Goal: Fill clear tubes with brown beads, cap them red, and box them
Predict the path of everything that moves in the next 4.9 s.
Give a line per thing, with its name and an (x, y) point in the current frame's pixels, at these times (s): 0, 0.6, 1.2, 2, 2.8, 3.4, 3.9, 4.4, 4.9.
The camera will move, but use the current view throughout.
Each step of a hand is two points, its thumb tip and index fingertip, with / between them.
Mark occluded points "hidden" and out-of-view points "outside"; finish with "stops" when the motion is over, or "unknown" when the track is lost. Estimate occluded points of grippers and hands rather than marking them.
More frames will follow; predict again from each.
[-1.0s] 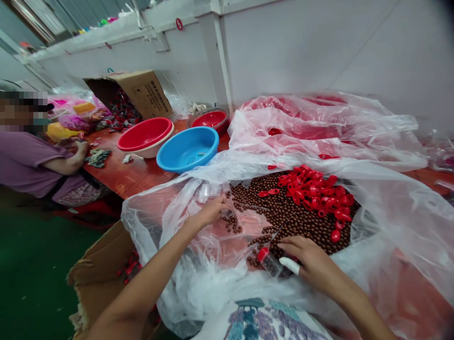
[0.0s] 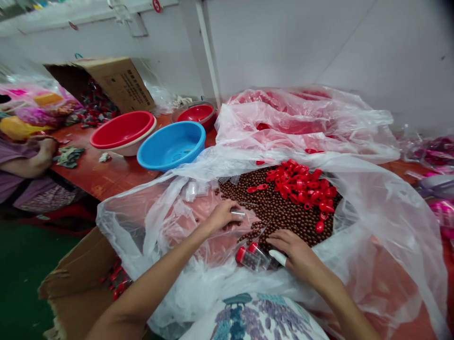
clear plastic tube: (238, 214) (261, 213) (257, 211) (256, 218) (260, 229) (261, 229) (261, 229) (266, 228) (265, 230)
red plastic cap: (257, 188) (257, 188) (256, 188) (269, 199) (267, 207) (176, 65) hidden hidden hidden
red plastic cap: hidden hidden hidden hidden hidden hidden hidden (284, 200) (273, 222)
left hand: (243, 218)/(241, 212) (265, 220)/(264, 209) (258, 220)/(260, 209) (255, 221)/(257, 212) (259, 234)/(261, 226) (246, 214)/(249, 208) (258, 232)/(260, 224) (263, 229)/(264, 221) (265, 231)/(267, 222)
right hand: (277, 250)/(265, 241) (301, 238)/(278, 223) (278, 199)/(261, 186) (274, 210)/(270, 201) (276, 216)/(271, 212) (226, 125)/(219, 110) (278, 185)/(279, 183) (288, 194)/(280, 192) (283, 234)/(272, 215)

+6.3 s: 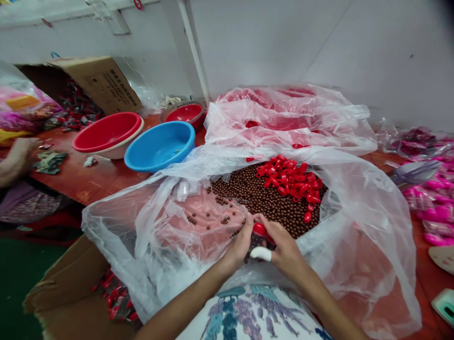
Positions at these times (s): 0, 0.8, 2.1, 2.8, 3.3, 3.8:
clear plastic tube: (257, 242) (255, 247) (256, 252) stops
red plastic cap: (259, 229) (257, 234) (256, 240) stops
clear plastic tube: hidden hidden (249, 209) (258, 205) (245, 207) (246, 198)
red plastic cap: hidden hidden (299, 229) (281, 227) (290, 219) (272, 207)
left hand: (251, 217)/(262, 215) (247, 209)/(258, 214) (252, 211)/(251, 208) (258, 211)/(258, 203) (246, 209)/(247, 205) (245, 200)/(245, 196)
right hand: (258, 246)/(262, 215) (260, 259)/(254, 231) (302, 225)/(295, 208) (297, 240)/(281, 221) (292, 224)/(288, 210) (273, 213)/(271, 201)

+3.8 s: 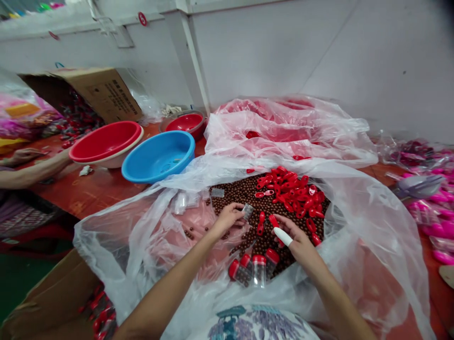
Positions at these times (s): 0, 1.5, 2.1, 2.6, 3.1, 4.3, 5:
clear plastic tube: (247, 212) (263, 221) (263, 231) (264, 239) (259, 248) (256, 252) (259, 252)
red plastic cap: (275, 223) (271, 213) (266, 220) (263, 222) (260, 230) (255, 236) (260, 236)
left hand: (246, 214)/(246, 209) (262, 225)/(262, 214) (261, 236)/(263, 223) (264, 243)/(264, 230) (253, 227)/(260, 223) (250, 226)/(264, 237) (256, 227)/(267, 225)
right hand: (276, 230)/(273, 217) (280, 222)/(272, 209) (281, 235)/(269, 223) (269, 248)/(270, 225) (266, 252)/(263, 225) (258, 251)/(254, 227) (255, 254)/(258, 227)

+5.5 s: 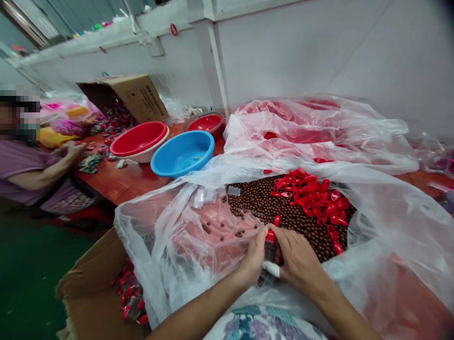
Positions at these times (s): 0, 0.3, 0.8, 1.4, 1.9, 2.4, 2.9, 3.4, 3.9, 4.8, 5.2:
clear plastic tube: (270, 249) (268, 253) (239, 254) stops
red plastic cap: (271, 236) (269, 241) (239, 245) stops
clear plastic tube: (233, 191) (233, 191) (236, 186) (249, 201) (276, 208) (290, 214) (295, 226) (292, 230) (297, 232) (290, 248) (276, 240)
red plastic cap: (277, 222) (277, 222) (276, 224) (292, 232) (311, 235) (317, 230) (303, 210) (294, 216) (298, 216) (289, 233) (279, 228)
left hand: (265, 227)/(276, 229) (267, 230)/(278, 229) (236, 192)/(243, 186) (251, 200)/(247, 197) (276, 211)/(270, 208) (284, 217)/(284, 210) (291, 234)/(287, 226) (292, 237)/(287, 228) (292, 241)/(288, 232) (287, 234)/(288, 231) (274, 223)/(276, 223)
right hand: (274, 256)/(271, 229) (269, 259)/(269, 238) (288, 244)/(271, 232) (305, 246)/(293, 234) (322, 257)/(312, 231) (322, 234)/(319, 220) (306, 221)/(303, 210) (303, 231)/(296, 215) (308, 231)/(302, 214) (283, 254)/(289, 228) (308, 232)/(297, 221)

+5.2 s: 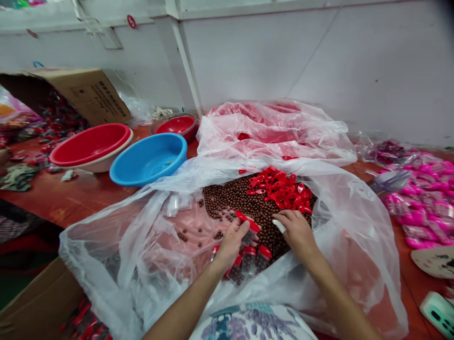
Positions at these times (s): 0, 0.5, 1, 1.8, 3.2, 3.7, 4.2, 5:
clear plastic tube: (250, 238) (253, 240) (252, 239) (253, 247) hidden hidden hidden hidden
bunch of red-capped bead tubes: hidden hidden hidden hidden (261, 259) (233, 253) (62, 336) (62, 336)
left hand: (249, 222)/(251, 222) (251, 224)/(254, 223) (242, 219)/(254, 216) (251, 227)/(259, 223) (252, 294)/(253, 269) (198, 310)/(192, 275) outside unknown
right hand: (281, 225)/(270, 216) (277, 225)/(267, 220) (255, 249)/(259, 223) (255, 251)/(252, 228) (270, 270)/(256, 250) unknown

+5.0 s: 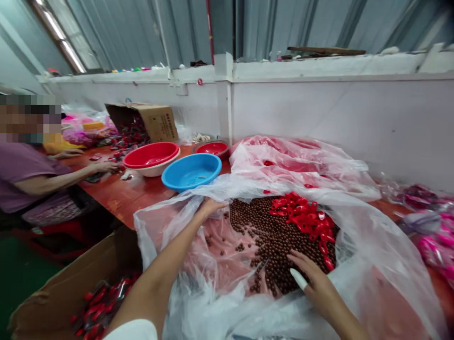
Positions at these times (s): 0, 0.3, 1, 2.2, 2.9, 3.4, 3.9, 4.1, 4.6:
red plastic cap: hidden hidden hidden (313, 255) (305, 255) (306, 247) (306, 252) (304, 253) (292, 253)
right hand: (298, 274)/(286, 257) (297, 249)/(295, 234) (310, 274)/(293, 264) (322, 254)/(323, 244) (321, 264)/(309, 252) (311, 256)/(307, 244) (310, 256)/(306, 243) (308, 258)/(304, 244) (316, 278)/(295, 251)

